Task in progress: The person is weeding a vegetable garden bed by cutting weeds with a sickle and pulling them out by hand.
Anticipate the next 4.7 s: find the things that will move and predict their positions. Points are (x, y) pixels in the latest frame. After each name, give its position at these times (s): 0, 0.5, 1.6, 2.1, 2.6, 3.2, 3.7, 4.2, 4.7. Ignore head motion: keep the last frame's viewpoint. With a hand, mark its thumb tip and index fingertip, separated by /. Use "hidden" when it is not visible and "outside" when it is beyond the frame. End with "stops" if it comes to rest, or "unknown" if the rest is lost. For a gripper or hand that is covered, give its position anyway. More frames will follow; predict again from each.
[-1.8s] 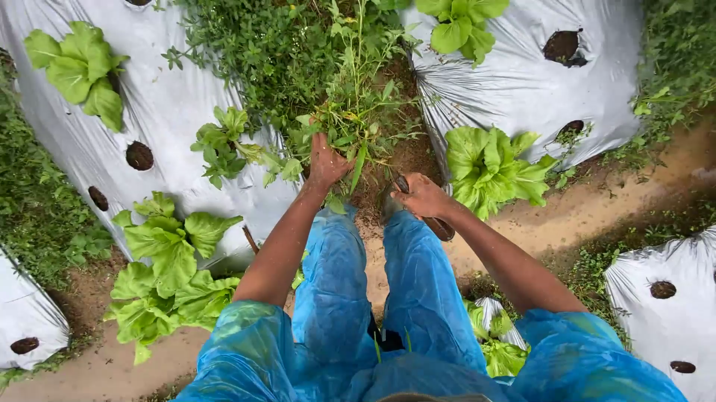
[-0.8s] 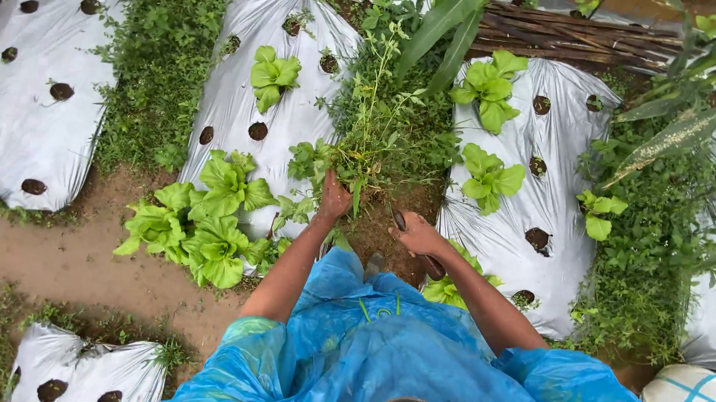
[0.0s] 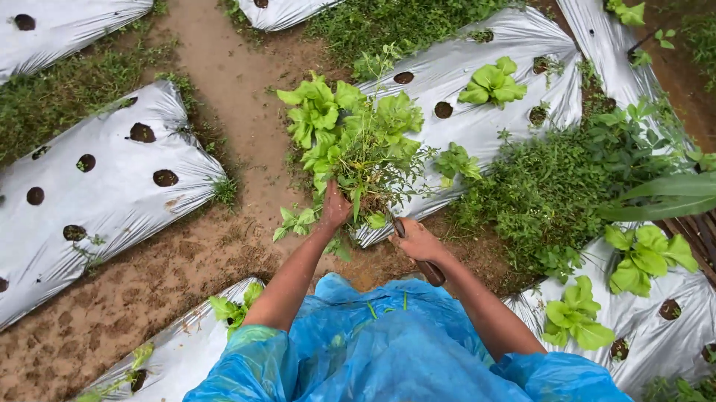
curved sickle with wooden handle: (396, 222) (260, 237) (56, 210) outside outside outside outside outside outside
bunch of leafy weeds: (367, 168) (227, 198) (13, 227) outside outside outside outside outside outside
left hand: (357, 205)/(340, 178) (257, 229)/(240, 222) (102, 237)/(85, 243) (56, 264)/(39, 278) outside outside outside outside outside
right hand: (398, 241)/(402, 242) (264, 253)/(271, 253) (71, 210)/(72, 206) outside/(15, 230) outside outside outside outside outside

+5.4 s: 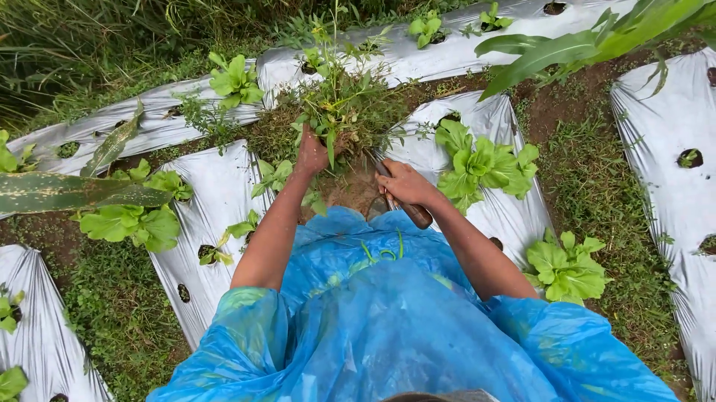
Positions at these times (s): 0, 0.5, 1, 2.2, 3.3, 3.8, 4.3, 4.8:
curved sickle with wooden handle: (378, 165) (351, 118) (345, 106) (312, 101) (323, 74) (308, 46) (337, 23) (336, 23)
bunch of leafy weeds: (339, 109) outside outside stops
single long-stemmed weed with muddy root: hidden hidden hidden (309, 56) (270, 30) (272, 26) (248, 19) (254, 54)
left hand: (347, 149)/(319, 121) (317, 112)/(297, 79) (278, 86)/(273, 54) (289, 77)/(289, 63) (253, 35)/(257, 26) (279, 28)/(279, 26) (306, 48)/(302, 50) (306, 63)/(301, 60)
right hand: (376, 176)/(381, 180) (352, 128)/(358, 132) (339, 115)/(351, 112) (312, 118)/(325, 116) (330, 105)/(335, 103) (313, 87)/(310, 83) (311, 58)/(327, 51) (306, 59)/(327, 52)

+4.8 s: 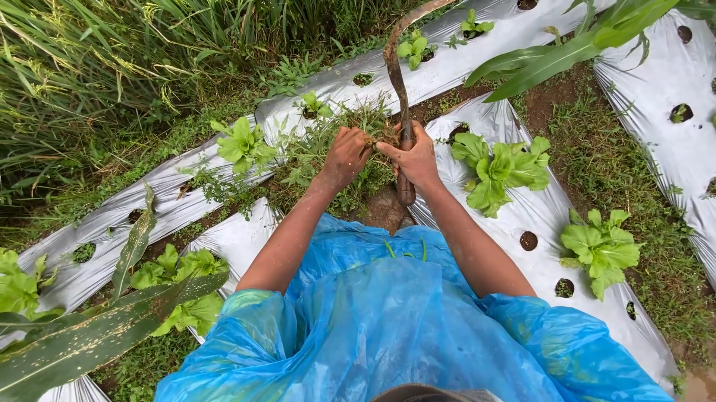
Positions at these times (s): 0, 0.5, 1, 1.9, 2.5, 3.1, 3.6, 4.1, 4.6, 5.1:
curved sickle with wooden handle: (404, 106) (413, 103) (396, 139) (398, 148) (397, 148) (396, 147) (396, 147) (397, 152) (398, 164) (389, 178)
single long-stemmed weed with muddy root: (324, 151) (319, 160) (309, 164) (311, 172) (297, 166) (301, 168) (302, 173) (296, 168) (289, 160) (275, 153)
left hand: (375, 146)/(372, 146) (367, 154)/(369, 148) (363, 138)/(366, 143) (362, 132)/(360, 133) (358, 130)/(360, 137) (368, 136)/(365, 144) (374, 140)/(367, 151) (370, 138)/(367, 148) (368, 132)/(363, 141) (364, 124)/(356, 133)
right hand: (380, 146)/(396, 132) (389, 142)/(404, 131) (400, 166)/(394, 164) (399, 189)/(412, 190) (411, 178)/(417, 192) (414, 168)/(410, 179) (419, 166)/(420, 184) (424, 171)/(425, 189) (432, 180)/(432, 195) (428, 192)/(429, 202)

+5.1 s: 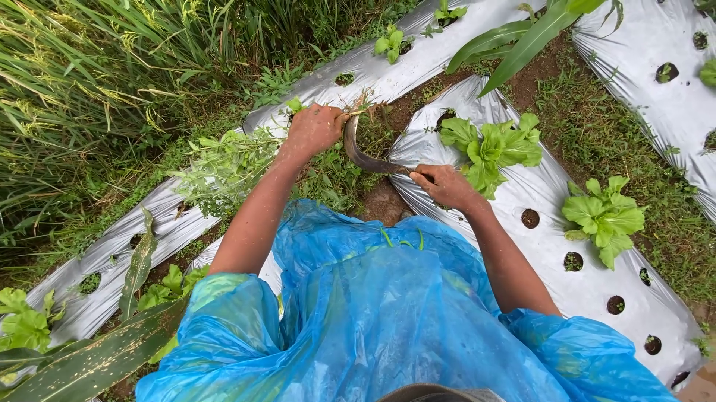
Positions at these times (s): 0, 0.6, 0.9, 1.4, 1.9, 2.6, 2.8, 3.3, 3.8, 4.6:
curved sickle with wooden handle: (375, 164) (396, 138) (395, 141) (388, 144) (397, 140) (399, 138) (407, 136) (431, 137) (431, 145) (513, 272)
single long-stemmed weed with muddy root: (260, 153) (285, 161) (302, 170) (320, 172) (339, 165) (348, 153) (339, 153) (322, 152) hidden hidden
left hand: (344, 114)/(337, 125) (344, 117)/(340, 130) (358, 126)/(356, 139) (381, 137)/(373, 148) (381, 118)/(380, 134) (356, 92)/(363, 114) (336, 95)/(345, 114) (329, 122)/(317, 111) (319, 158)/(314, 163) (389, 199)/(376, 192)
right hand: (414, 173)/(417, 183) (412, 173)/(409, 162) (397, 178)/(401, 162) (387, 183)/(392, 165) (398, 179)/(399, 164) (397, 180)/(400, 165) (404, 177)/(408, 163) (422, 171)/(428, 163) (426, 178)/(426, 171) (494, 298)/(498, 300)

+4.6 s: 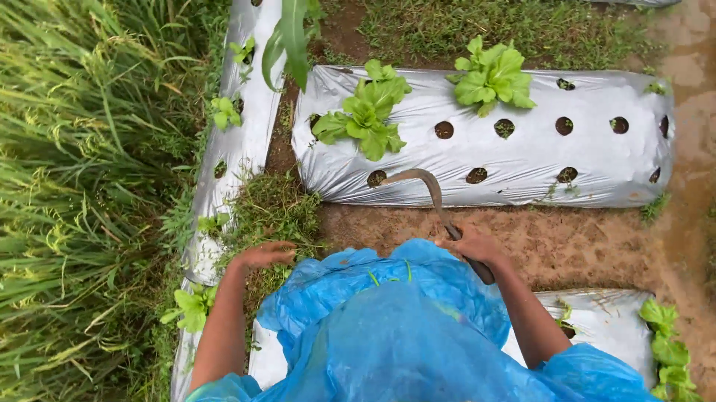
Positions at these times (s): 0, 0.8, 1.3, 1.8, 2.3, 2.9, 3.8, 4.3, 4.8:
curved sickle with wooden handle: (439, 205) (543, 290) (578, 334) (577, 325) (604, 337) (664, 366) outside outside outside
left hand: (300, 249)/(294, 247) (398, 222)/(406, 205) (456, 192)/(447, 189) (512, 150)/(513, 154) (523, 147)/(524, 149) (593, 168)/(601, 173) outside outside outside
right hand: (441, 240)/(452, 234) (526, 316)/(530, 314) (553, 339)/(548, 343) (552, 330)/(551, 328) (577, 329)/(575, 330) (638, 354)/(635, 356) outside outside outside

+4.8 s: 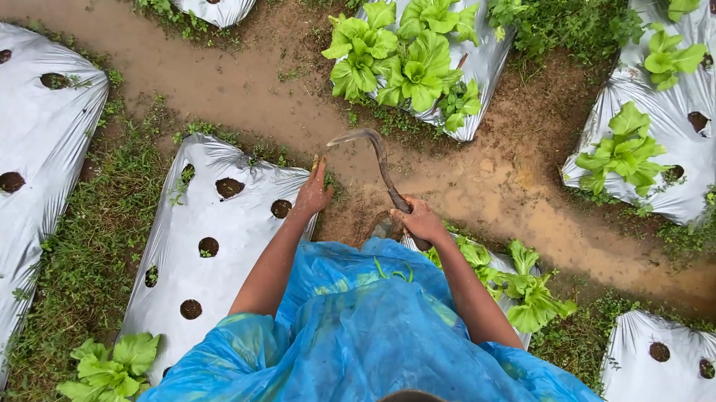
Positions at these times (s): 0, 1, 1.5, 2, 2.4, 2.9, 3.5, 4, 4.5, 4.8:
curved sickle with wooden handle: (385, 175) (498, 71) (561, 57) (631, 92) (649, 90) (678, 92) (675, 88) (709, 80) (698, 54) (626, 49)
left hand: (332, 185)/(325, 157) (358, 130)/(354, 129) (428, 81)/(429, 80) (509, 91)/(512, 88) (520, 88)/(515, 88) (572, 90)/(546, 88) (592, 95)/(579, 100) (652, 69)/(639, 78) (616, 114)/(613, 111) (572, 91)/(566, 91)
right hand: (395, 210)/(405, 201) (507, 100)/(506, 105) (565, 79)/(560, 89) (635, 106)/(632, 115) (652, 99)/(642, 111) (672, 108)/(673, 118) (692, 110)/(687, 111) outside outside/(715, 77) (619, 60)/(610, 67)

